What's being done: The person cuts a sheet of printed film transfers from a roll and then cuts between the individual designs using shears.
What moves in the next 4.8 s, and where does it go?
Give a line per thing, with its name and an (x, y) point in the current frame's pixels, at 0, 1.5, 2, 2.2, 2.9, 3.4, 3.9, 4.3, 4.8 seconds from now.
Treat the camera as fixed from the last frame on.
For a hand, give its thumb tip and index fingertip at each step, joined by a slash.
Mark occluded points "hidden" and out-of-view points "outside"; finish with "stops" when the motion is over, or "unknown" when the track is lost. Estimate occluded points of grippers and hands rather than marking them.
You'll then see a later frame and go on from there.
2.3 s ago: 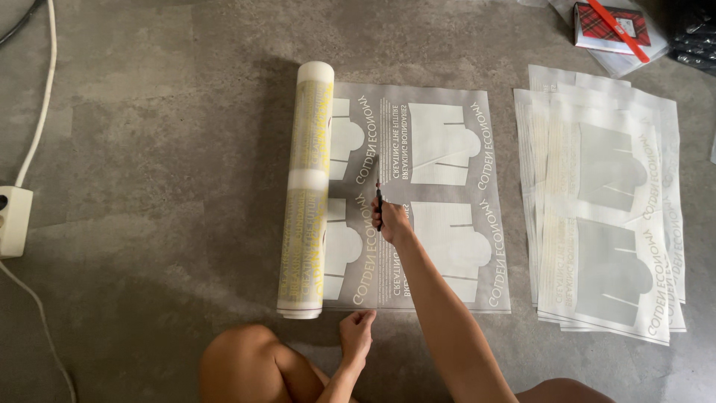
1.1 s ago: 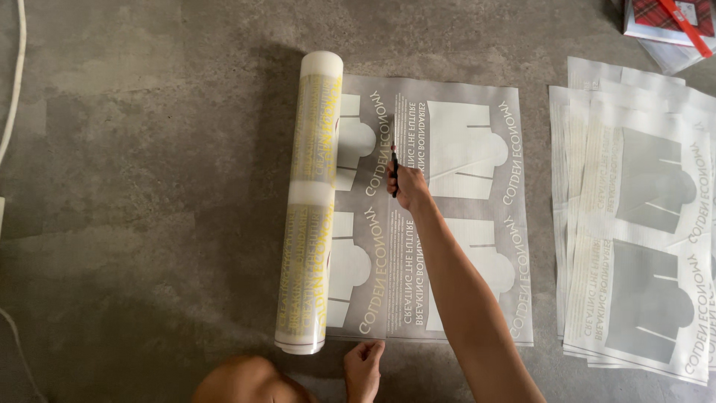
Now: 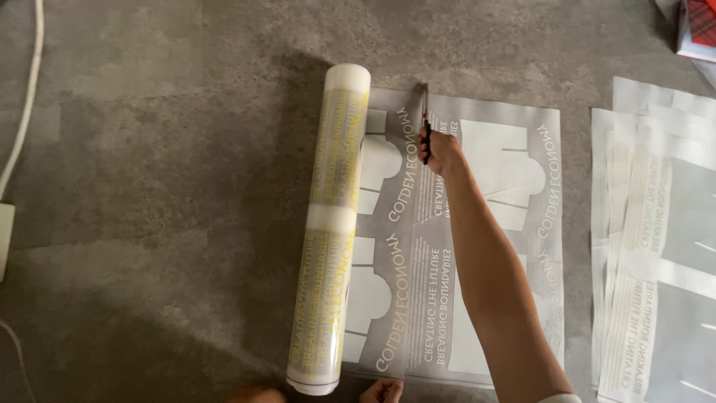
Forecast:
black and red scissors: (426, 129) outside outside outside outside outside outside (552, 377) (376, 328)
roll of printed transfer film: (332, 224) (332, 224) (332, 224) (332, 224) (332, 224) (332, 224) (332, 224) (324, 227) (279, 229)
cut transfer film sheet: (490, 241) (624, 275) outside (711, 320) (701, 330) (682, 298) (687, 290) stops
left hand: (398, 379)/(399, 384) outside/(602, 379) outside/(682, 401) outside/(639, 388) outside/(612, 379) (584, 379)/(587, 353) (603, 389)/(595, 352) (394, 345)/(391, 315) (265, 351)/(236, 313)
right hand: (422, 138)/(420, 133) (702, 382)/outside outside outside outside outside outside outside/(554, 398) (369, 356)/(392, 346)

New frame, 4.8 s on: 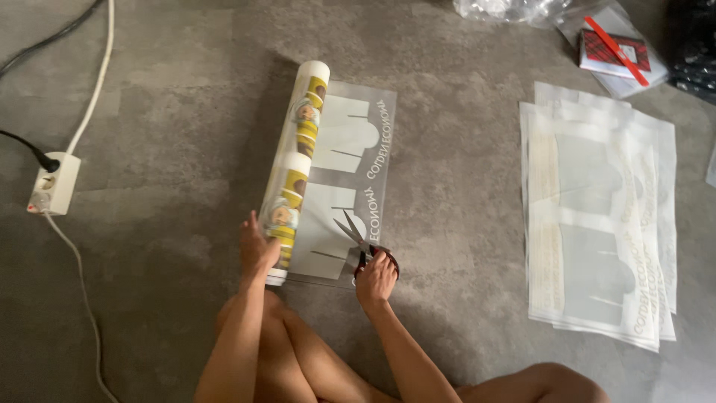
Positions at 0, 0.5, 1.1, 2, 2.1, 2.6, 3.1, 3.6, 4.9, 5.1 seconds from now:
black and red scissors: (365, 246) (346, 248) (450, 244) (449, 247) (452, 248) (448, 243) (438, 252) (413, 321) (398, 324) (397, 325)
roll of printed transfer film: (294, 170) (270, 166) (357, 163) (380, 171) (366, 170) (327, 157) (312, 168) stops
left hand: (283, 237)/(264, 209) (264, 245)/(235, 211) (363, 242)/(338, 212) (376, 257)/(373, 221) (358, 248)/(350, 217) (324, 241)/(299, 213) (319, 264)/(301, 227) (392, 276)/(379, 278) (390, 282)/(390, 288) (390, 283)/(391, 287)
right hand: (359, 269)/(377, 259) (350, 267)/(362, 253) (447, 264)/(466, 244) (443, 270)/(464, 254) (443, 269)/(465, 257) (441, 265)/(458, 256) (431, 270)/(442, 267) (411, 327)/(404, 338) (396, 331)/(391, 341) (395, 332)/(392, 341)

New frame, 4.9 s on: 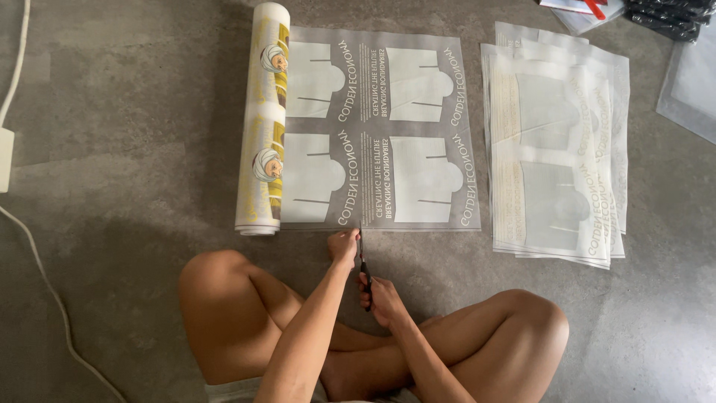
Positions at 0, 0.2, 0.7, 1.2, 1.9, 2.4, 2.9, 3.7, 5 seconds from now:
black and red scissors: (364, 266) (363, 267) (364, 265) (364, 257) (364, 230) (365, 216) (366, 210) (364, 210) (362, 186)
left hand: (358, 232)/(358, 238) (358, 233)/(359, 237) (358, 233)/(359, 238) (358, 234)/(359, 239) (358, 237)/(359, 240) (357, 239)/(360, 241) (369, 255)/(360, 239) stops
right hand: (362, 273)/(359, 282) (361, 274)/(359, 283) (362, 272)/(361, 282) (361, 262)/(360, 272) (361, 234)/(358, 243) (362, 219)/(360, 227) (361, 211)/(358, 221) (360, 212)/(356, 222) (358, 189)/(355, 196)

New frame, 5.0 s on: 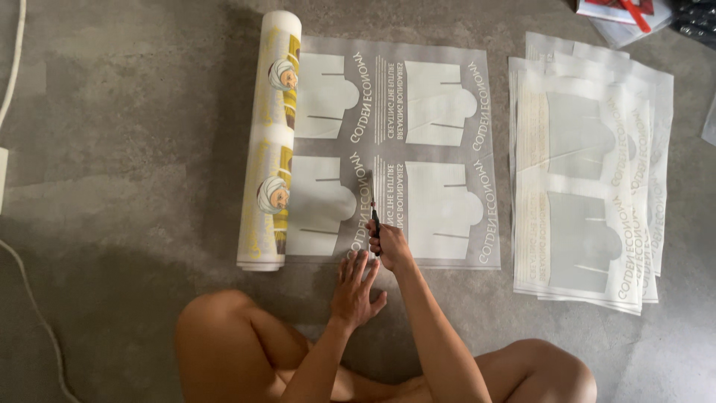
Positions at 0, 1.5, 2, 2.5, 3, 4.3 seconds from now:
black and red scissors: (375, 217) (372, 141) (372, 116) (372, 87) (376, 64) (519, 207)
cut transfer film sheet: hidden hidden hidden hidden (437, 154) (463, 162)
left hand: (384, 294)/(378, 262) (383, 284)/(376, 253) (383, 288)/(376, 255) (386, 286)/(377, 257) (372, 262)/(375, 252) (427, 257)/(412, 235)
right hand: (370, 220)/(366, 227) (367, 147)/(366, 150) (370, 127)/(368, 124) (372, 101)/(368, 95) (372, 71)/(369, 70) (514, 227)/(524, 221)

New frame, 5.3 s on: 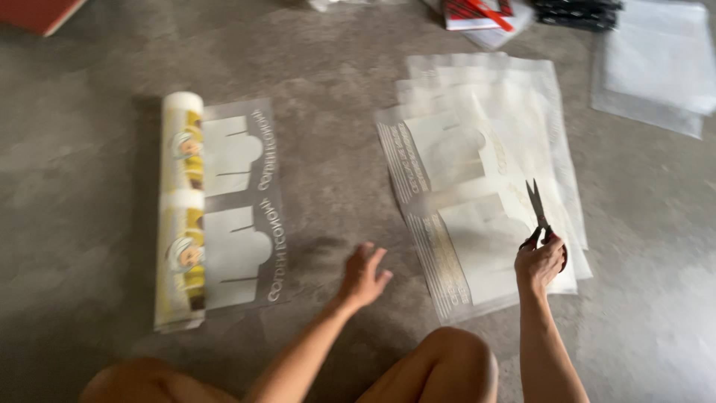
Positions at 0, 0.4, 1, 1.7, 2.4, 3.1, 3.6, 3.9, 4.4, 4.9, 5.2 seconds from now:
black and red scissors: (543, 224) (384, 232) (446, 209) (258, 259) (378, 234) (390, 240) (367, 248) (367, 253) (342, 301) (306, 354) (302, 353)
roll of printed transfer film: (182, 206) (180, 203) (163, 206) (119, 214) (233, 195) (231, 191) (182, 198) (159, 204) (158, 216) stops
cut transfer film sheet: (459, 201) (436, 216) (478, 210) (479, 218) stops
left hand: (383, 270)/(379, 248) (208, 291)/(194, 259) (184, 273)/(143, 248) (125, 289)/(88, 259) (245, 266)/(215, 234) (231, 256)/(209, 237) (196, 276)/(171, 261) (185, 290)/(151, 265) (226, 302)/(193, 295) (291, 273)/(293, 283) (287, 280)/(287, 291)
right hand: (528, 232)/(536, 235) (385, 251)/(397, 235) (435, 225)/(451, 219) (260, 277)/(265, 255) (373, 255)/(385, 245) (384, 262)/(396, 251) (367, 271)/(379, 257) (366, 275)/(379, 260) (338, 315)/(337, 322) (301, 357)/(303, 370) (299, 357)/(299, 371)

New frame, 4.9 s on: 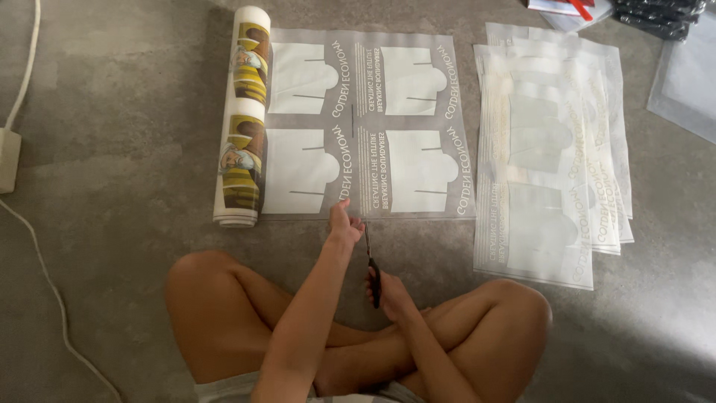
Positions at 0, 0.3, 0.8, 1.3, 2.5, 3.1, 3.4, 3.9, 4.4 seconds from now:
black and red scissors: (371, 265) (368, 265) (362, 258) (359, 253) (357, 253) (358, 245) (359, 242) (359, 220) (357, 198)
left hand: (349, 201)/(343, 215) (345, 207)/(336, 222) (347, 212)/(345, 222) (355, 221)/(354, 229) (353, 225)/(354, 230) stops
right hand: (368, 267)/(366, 281) (366, 267)/(362, 281) (360, 261)/(356, 273) (355, 256)/(353, 268) (355, 257)/(358, 268) (356, 250)/(356, 259) (356, 247)/(354, 254) (356, 224)/(355, 233) (354, 201)/(352, 208)

